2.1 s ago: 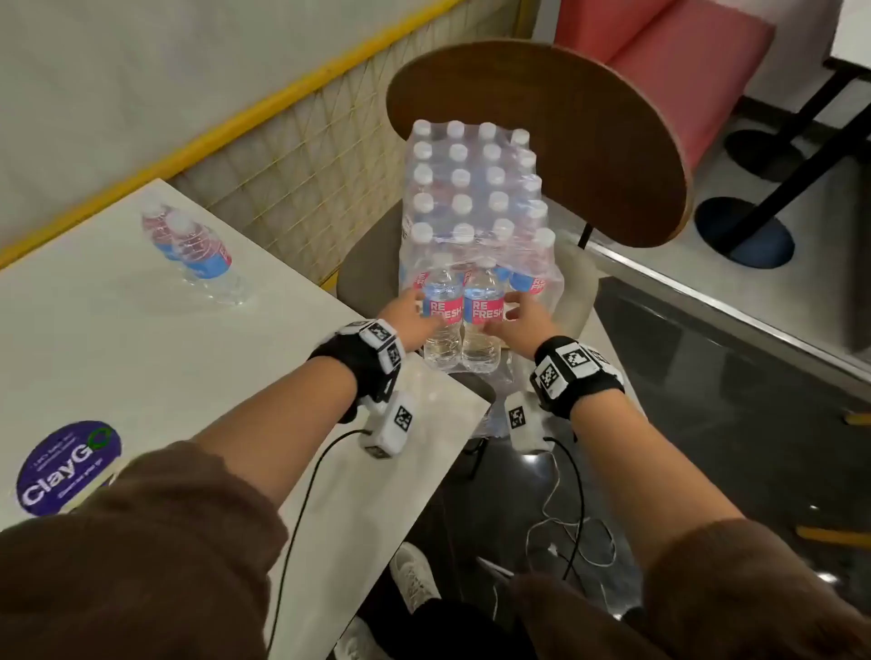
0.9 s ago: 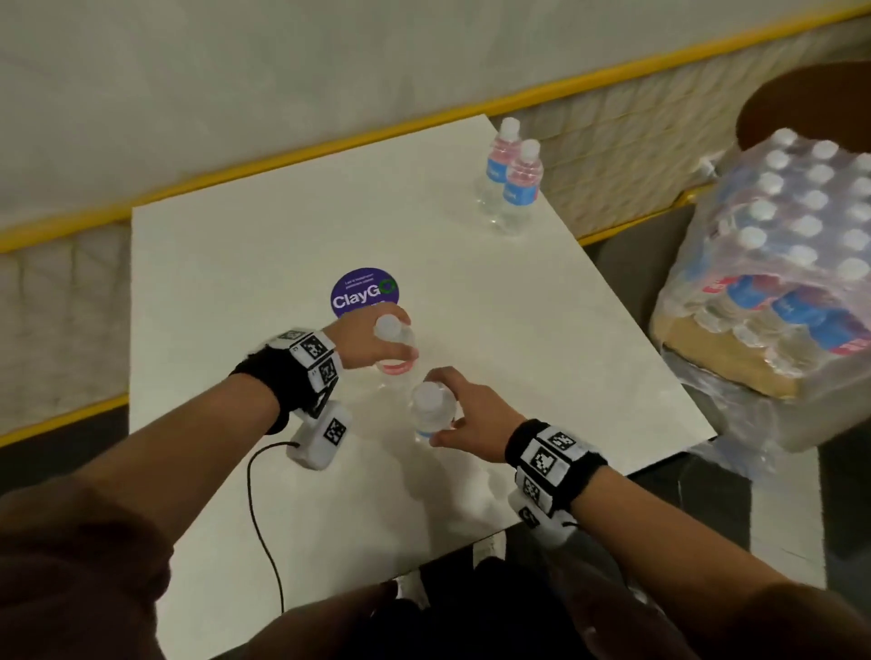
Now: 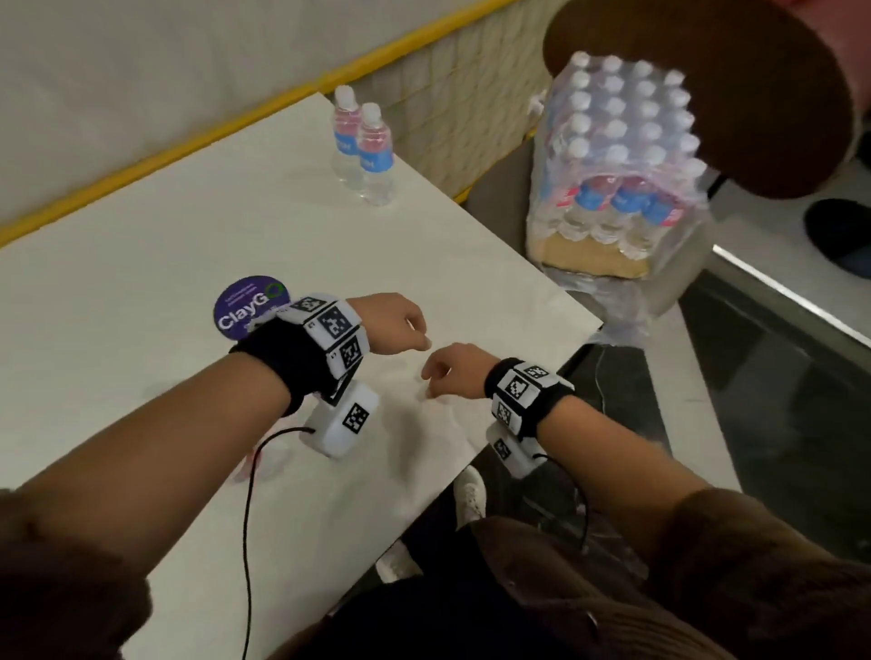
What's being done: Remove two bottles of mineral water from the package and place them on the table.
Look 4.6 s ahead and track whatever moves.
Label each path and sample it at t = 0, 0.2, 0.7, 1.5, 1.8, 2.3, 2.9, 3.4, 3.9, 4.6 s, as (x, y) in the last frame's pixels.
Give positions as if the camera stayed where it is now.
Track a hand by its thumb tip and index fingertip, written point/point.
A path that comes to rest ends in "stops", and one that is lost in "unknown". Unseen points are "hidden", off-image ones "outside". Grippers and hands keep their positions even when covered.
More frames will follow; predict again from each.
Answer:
small water bottle: hidden hidden hidden hidden hidden hidden (207, 408) (207, 408) (205, 412) (181, 432)
small water bottle: (588, 204) (588, 204) (607, 185) (572, 231) (564, 239) (478, 251) (313, 320) (254, 366) (254, 366) (256, 375)
small water bottle: (623, 208) (623, 208) (653, 182) (646, 187) (632, 186) (604, 197) (372, 379) (291, 410) (277, 425) (245, 441)
left hand: (432, 339)/(424, 331) (518, 319)/(508, 313) (600, 215)/(599, 188) (593, 244)/(582, 208) (581, 253)/(573, 231) (502, 255)/(495, 237) (308, 317)/(330, 301) (231, 329)/(230, 284) (191, 403)/(222, 333) (226, 377)/(226, 302)
right hand: (423, 394)/(423, 378) (522, 338)/(521, 328) (591, 199)/(610, 181) (630, 210)/(641, 213) (615, 192)/(618, 201) (587, 192)/(591, 189) (363, 390)/(341, 369) (296, 433)/(287, 365) (268, 471)/(271, 405) (274, 444)/(286, 351)

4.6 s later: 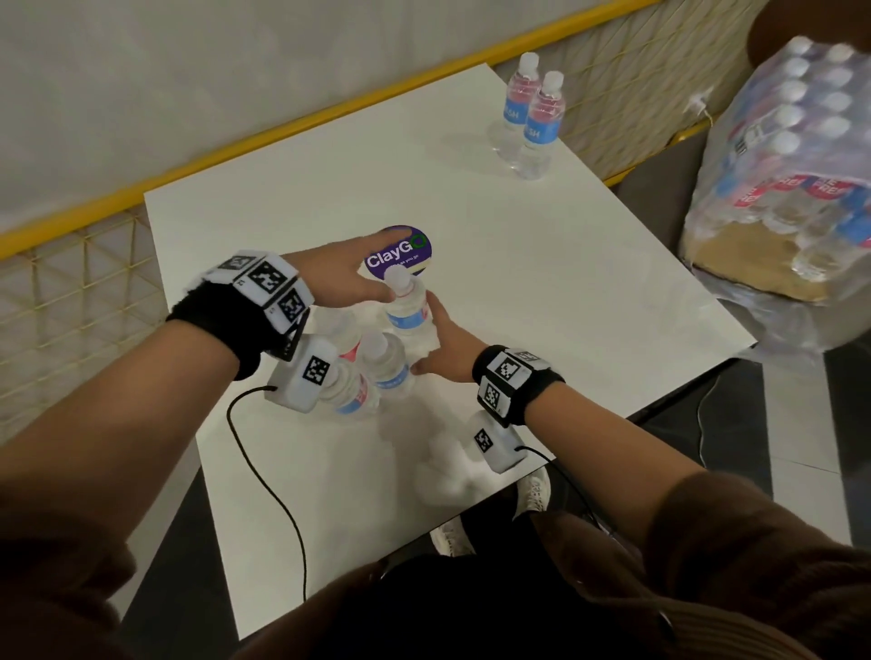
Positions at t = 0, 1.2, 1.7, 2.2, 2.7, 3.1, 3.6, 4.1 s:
small water bottle: hidden (835, 231) (739, 218) (709, 222) (639, 268) (526, 271) (439, 295) hidden
small water bottle: (757, 173) (757, 173) (757, 173) (757, 173) (747, 190) (742, 232) (513, 361) (433, 361)
left hand: (398, 297)/(407, 234) (787, 221)/(807, 166) (822, 238)/(785, 196) (840, 205)/(774, 202) (725, 240)/(717, 236) (582, 259)/(581, 245) (460, 277)/(465, 262) (513, 259)/(502, 242)
right hand: (412, 372)/(433, 294) (817, 247)/outside (806, 220)/(813, 228) (761, 227)/(761, 205) (757, 169)/(766, 173) (735, 235)/(738, 213) (512, 371)/(493, 343) (456, 376)/(442, 324)

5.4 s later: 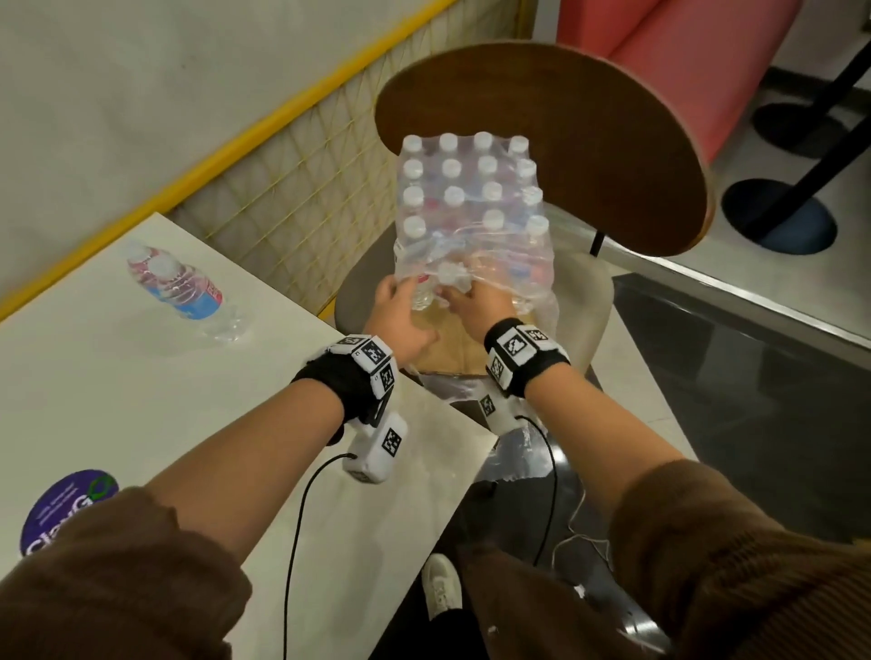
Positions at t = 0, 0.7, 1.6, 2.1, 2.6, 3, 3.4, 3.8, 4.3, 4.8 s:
small water bottle: (450, 279) (424, 341) (174, 585) outside outside outside outside hidden hidden hidden
small water bottle: hidden (506, 263) (259, 600) outside outside stops
small water bottle: hidden hidden (518, 282) (518, 282) (518, 282) (518, 282) (518, 282) (518, 282) (522, 265) (491, 275)
left hand: (436, 332)/(422, 278) (444, 361)/(429, 325) (188, 571)/(203, 511) outside/(89, 650) (57, 620)/(65, 564) outside/(80, 596) (87, 640)/(114, 560) (357, 447)/(356, 415) (430, 333)/(423, 284) (458, 326)/(429, 275)
right hand: (440, 285)/(444, 289) (483, 271)/(487, 261) (270, 622)/(232, 582) outside/(104, 654) outside outside outside (358, 536)/(353, 517) (489, 308)/(509, 297) (482, 289)/(491, 289)

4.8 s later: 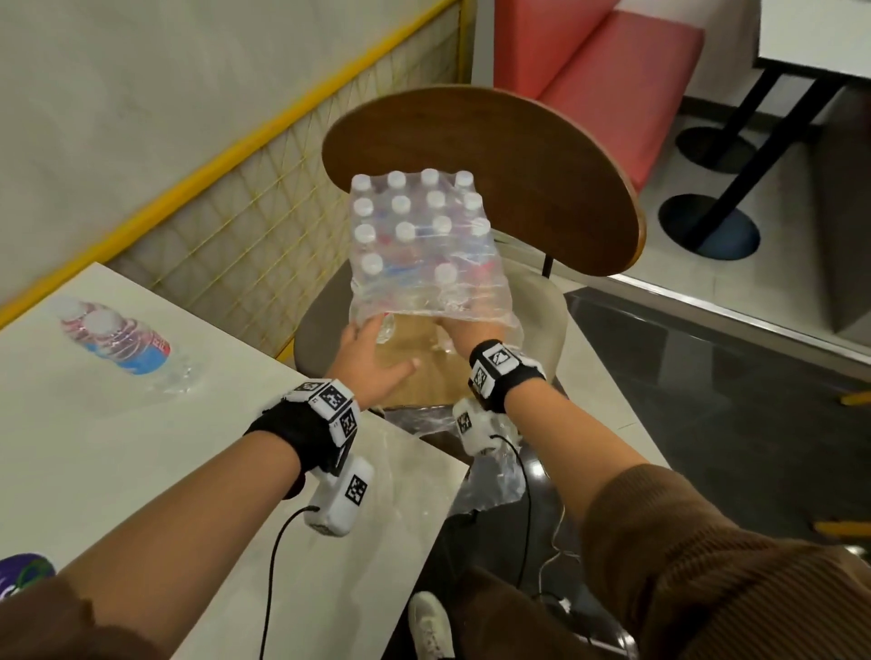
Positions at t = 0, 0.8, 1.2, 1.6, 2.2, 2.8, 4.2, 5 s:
small water bottle: (448, 305) (380, 371) (384, 373) (359, 398) (113, 657) hidden hidden hidden
small water bottle: (376, 297) (375, 291) (388, 300) (403, 349) outside outside stops
small water bottle: hidden hidden hidden hidden hidden hidden (443, 262) (394, 359)
left hand: (417, 359)/(386, 311) (403, 355)/(387, 346) (406, 360)/(388, 349) (381, 397)/(364, 367) outside/(126, 596) (130, 586)/(123, 547) (395, 356)/(379, 310) (408, 383)/(392, 340)
right hand: (439, 320)/(448, 319) (398, 299)/(395, 308) (402, 310)/(408, 309) (388, 347)/(390, 336) outside outside/(146, 637) (428, 277)/(435, 269) (449, 262)/(465, 242)

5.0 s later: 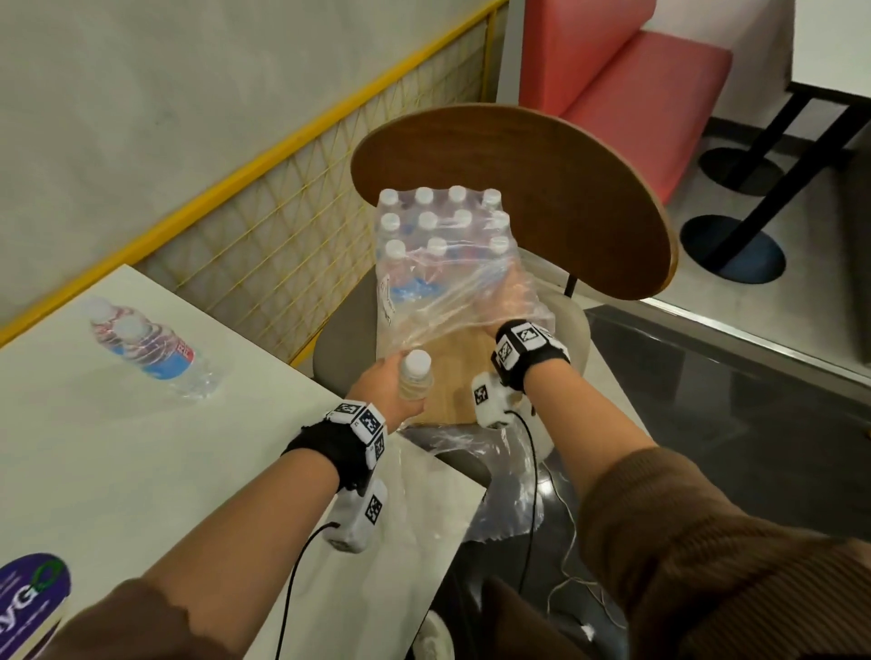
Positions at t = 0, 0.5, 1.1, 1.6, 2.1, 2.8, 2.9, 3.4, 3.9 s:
small water bottle: (415, 377) (401, 380) (389, 393) (342, 452) (290, 538) outside stops
small water bottle: (499, 276) (482, 281) (446, 353) (394, 397) (355, 446) (227, 577) stops
left hand: (429, 402)/(414, 357) (422, 391)/(396, 351) (415, 410)/(390, 370) (369, 465)/(339, 434) (321, 527)/(307, 488) outside outside outside outside
right hand: (475, 281)/(492, 262) (489, 347)/(485, 320) (448, 364)/(455, 347) (396, 417)/(407, 372) (342, 488)/(350, 424) outside/(301, 626) outside outside outside

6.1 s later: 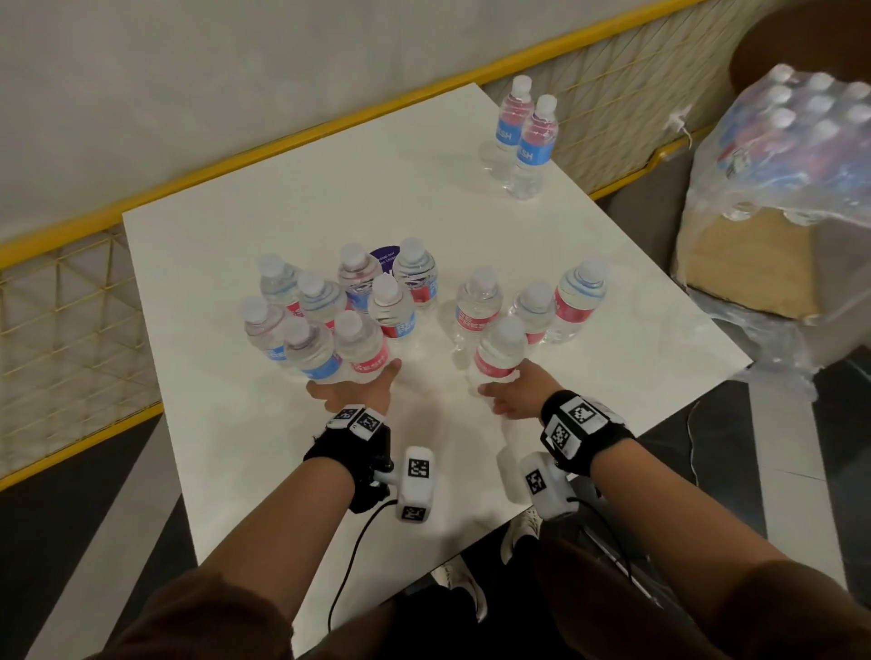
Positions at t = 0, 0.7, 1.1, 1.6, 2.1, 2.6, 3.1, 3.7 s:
small water bottle: (362, 347) (375, 333) (375, 333) (375, 333) (375, 333) hidden hidden hidden
small water bottle: (499, 354) (474, 334) (425, 328) (416, 333) (416, 333) hidden hidden hidden
small water bottle: (532, 316) (532, 316) (468, 339) (458, 341) (458, 341) hidden hidden hidden
small water bottle: (576, 299) (573, 301) (500, 320) (482, 325) (461, 327) hidden hidden hidden
small water bottle: hidden hidden hidden hidden (815, 154) (815, 154) (823, 151) (768, 217)
left hand: (393, 353)/(353, 388) (492, 361)/(446, 342) (436, 353)/(400, 350) (468, 377)/(453, 395) (517, 371)/(521, 378) (714, 242)/(723, 219) (746, 210)/(761, 162) (775, 251)/(785, 203)
right hand: (474, 391)/(492, 380) (541, 350)/(577, 288) (481, 365)/(501, 304) (469, 370)/(482, 311) (529, 358)/(533, 330) (737, 285)/(734, 279) (790, 217)/(789, 185) (768, 225)/(748, 222)

